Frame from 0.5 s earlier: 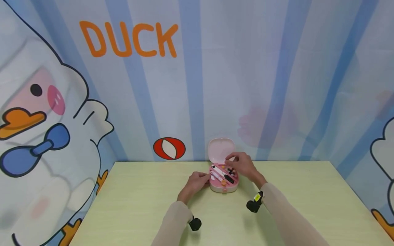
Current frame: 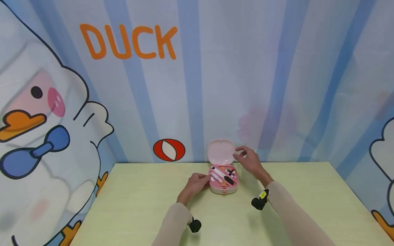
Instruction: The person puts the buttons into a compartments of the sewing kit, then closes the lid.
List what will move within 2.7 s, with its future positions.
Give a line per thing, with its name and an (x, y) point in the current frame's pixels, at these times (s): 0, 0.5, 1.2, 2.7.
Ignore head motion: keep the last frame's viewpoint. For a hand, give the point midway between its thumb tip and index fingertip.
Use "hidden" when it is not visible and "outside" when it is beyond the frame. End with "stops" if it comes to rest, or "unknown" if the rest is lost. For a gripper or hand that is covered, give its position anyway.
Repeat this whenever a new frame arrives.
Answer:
pink sewing kit lid: (221, 152) (221, 152) (222, 158) (223, 175)
right hand: (231, 150) (228, 146) (230, 153) (227, 177)

